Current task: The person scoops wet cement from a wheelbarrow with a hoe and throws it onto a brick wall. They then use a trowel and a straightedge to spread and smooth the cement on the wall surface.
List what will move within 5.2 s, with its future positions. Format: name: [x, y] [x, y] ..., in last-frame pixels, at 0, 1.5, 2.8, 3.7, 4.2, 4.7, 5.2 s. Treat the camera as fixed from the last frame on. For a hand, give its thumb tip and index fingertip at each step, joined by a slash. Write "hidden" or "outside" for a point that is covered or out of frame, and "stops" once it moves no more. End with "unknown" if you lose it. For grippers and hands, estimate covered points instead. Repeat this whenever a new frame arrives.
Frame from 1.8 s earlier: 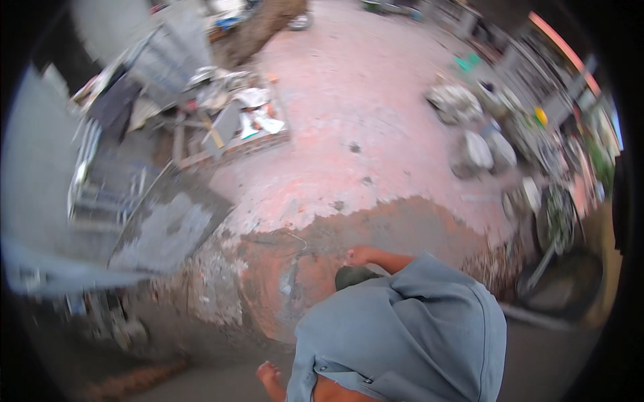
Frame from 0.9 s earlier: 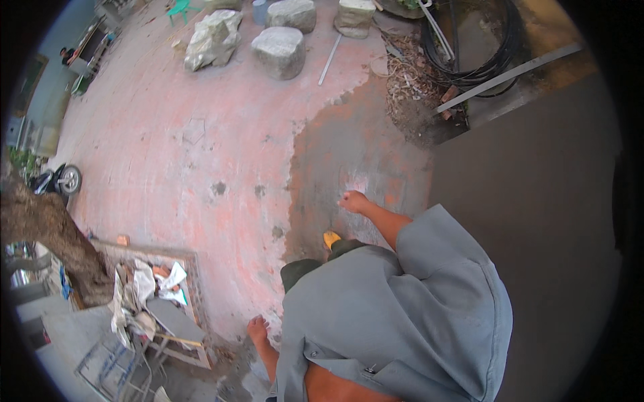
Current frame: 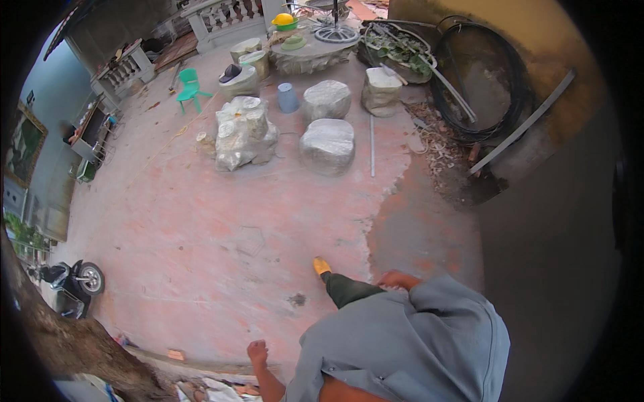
left hand: [262, 342]/[264, 344] [145, 241]/[144, 243] [120, 144]/[118, 145] [143, 87]/[142, 88] [164, 66]/[163, 67] [193, 39]/[193, 41] [211, 33]/[211, 34]
right hand: [376, 287]/[382, 285] [177, 148]/[183, 150] [161, 96]/[164, 98] [176, 75]/[178, 77] [190, 64]/[191, 65] [207, 51]/[207, 53] [236, 33]/[234, 34]

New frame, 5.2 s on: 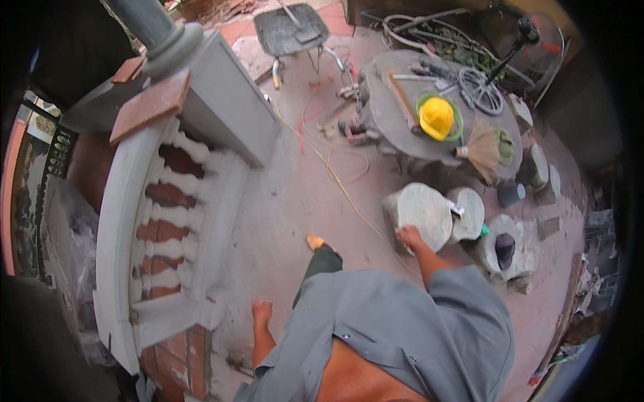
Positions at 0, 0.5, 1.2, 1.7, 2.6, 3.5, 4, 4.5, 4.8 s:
long-handled shovel: [288, 12] [288, 12] [288, 12] [288, 12] [288, 12] [291, 13] [284, 11] outside outside
left hand: [271, 304]/[269, 304] [245, 178]/[244, 178] [179, 43]/[171, 37] [167, 17]/[152, 17] [138, 36]/[125, 43] [133, 30]/[123, 36] [131, 33]/[121, 40] [137, 35]/[127, 46] [140, 40]/[127, 42]
right hand: [396, 231]/[398, 235] [388, 200]/[390, 203] [356, 102]/[358, 105] [343, 81]/[345, 83] [300, 22]/[304, 23] [294, 24]/[302, 22] [291, 24]/[295, 24] [280, 9]/[282, 8] [268, 5]/[269, 4]

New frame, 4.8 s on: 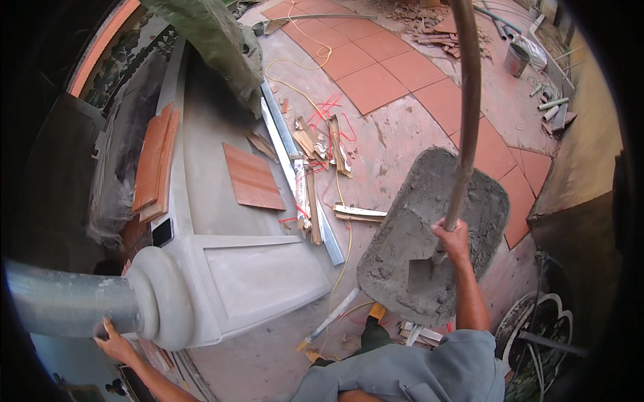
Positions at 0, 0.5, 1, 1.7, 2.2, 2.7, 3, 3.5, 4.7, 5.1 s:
long-handled shovel: [468, 151] [407, 322] [228, 397] [161, 381] [157, 394] [148, 401] outside outside outside outside
left hand: [104, 322]/[93, 329] [115, 325]/[98, 325] [136, 386]/[123, 378] outside outside outside outside outside outside outside
right hand: [434, 227]/[439, 226] [365, 312]/[374, 309] [261, 385]/[258, 384] [213, 393]/[206, 391] [190, 399]/[186, 398] [177, 400]/[175, 399] outside outside outside outside

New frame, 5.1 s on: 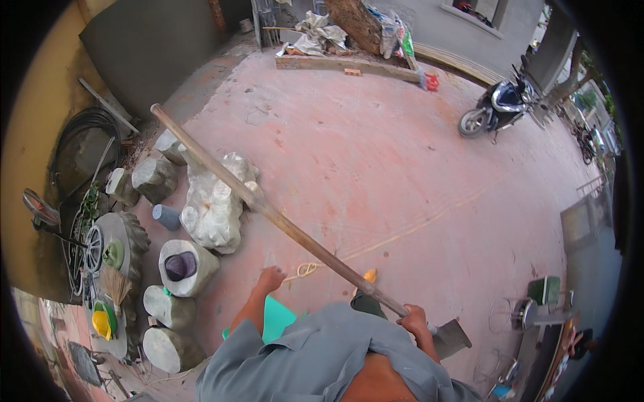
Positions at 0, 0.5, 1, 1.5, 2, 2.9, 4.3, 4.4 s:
long-handled shovel: [302, 239] [293, 166] [248, 140] [225, 101] [213, 88] [193, 64] [205, 33] [205, 32]
left hand: [285, 276]/[280, 276] [291, 253]/[290, 257] [255, 180]/[251, 187] [256, 148]/[255, 151] [225, 121]/[228, 125] [210, 84]/[209, 85] [200, 51]/[199, 52] [199, 51]/[199, 51]
right hand: [397, 321]/[401, 313] [394, 206]/[394, 199] [340, 127]/[340, 123] [300, 83]/[299, 82] [267, 64]/[264, 64] [232, 50]/[230, 50] [215, 29]/[213, 30] [215, 28]/[213, 29]

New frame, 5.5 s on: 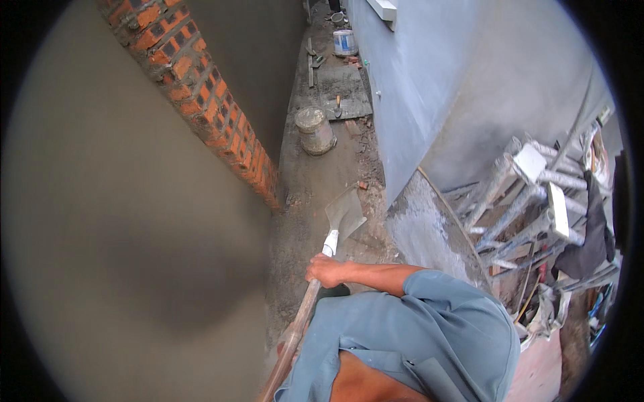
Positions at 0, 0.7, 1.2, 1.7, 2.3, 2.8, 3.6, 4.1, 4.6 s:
long-handled shovel: [300, 322] [282, 240] [299, 165] [299, 133] [315, 121] [310, 112] [317, 89] [321, 97] [328, 109]
left hand: [299, 342]/[299, 345] [279, 284]/[279, 288] [297, 222]/[297, 227] [292, 185]/[293, 190] [318, 121]/[315, 126] [310, 32]/[303, 35] [316, 84]/[308, 83] [320, 90]/[312, 90] [323, 104]/[314, 107]
right hand: [323, 282]/[314, 284] [310, 206]/[302, 208] [313, 141]/[307, 142] [309, 113]/[305, 114] [321, 104]/[317, 106] [326, 96]/[320, 100] [323, 93]/[319, 95] [330, 101]/[326, 101] [338, 111]/[334, 112]

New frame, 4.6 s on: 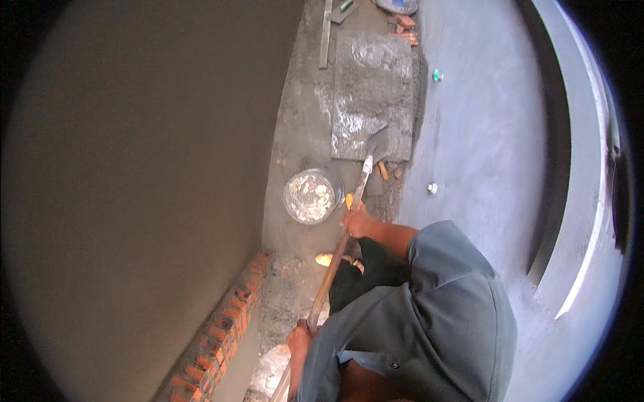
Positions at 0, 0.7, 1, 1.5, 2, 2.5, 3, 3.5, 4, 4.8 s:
long-handled shovel: [331, 271] [321, 259] [320, 269] [315, 293] [312, 303] [308, 303] [306, 302] [314, 295] [322, 238] [334, 246]
left hand: [316, 329]/[303, 327] [315, 307]/[312, 304] [305, 334]/[303, 326] [300, 365]/[297, 354] [293, 372]/[293, 365] [286, 371]/[281, 365] [284, 371]/[279, 366] [295, 382]/[291, 376] [301, 327]/[295, 321] [305, 361]/[300, 361]
right hand: [352, 231]/[344, 224] [333, 249]/[342, 242] [323, 239]/[331, 234] [248, 251]/[247, 234] [285, 252]/[283, 238] [297, 73]/[332, 49] [271, 102]/[277, 99] [313, 254]/[322, 255] [324, 190]/[325, 194] [333, 222]/[333, 233]

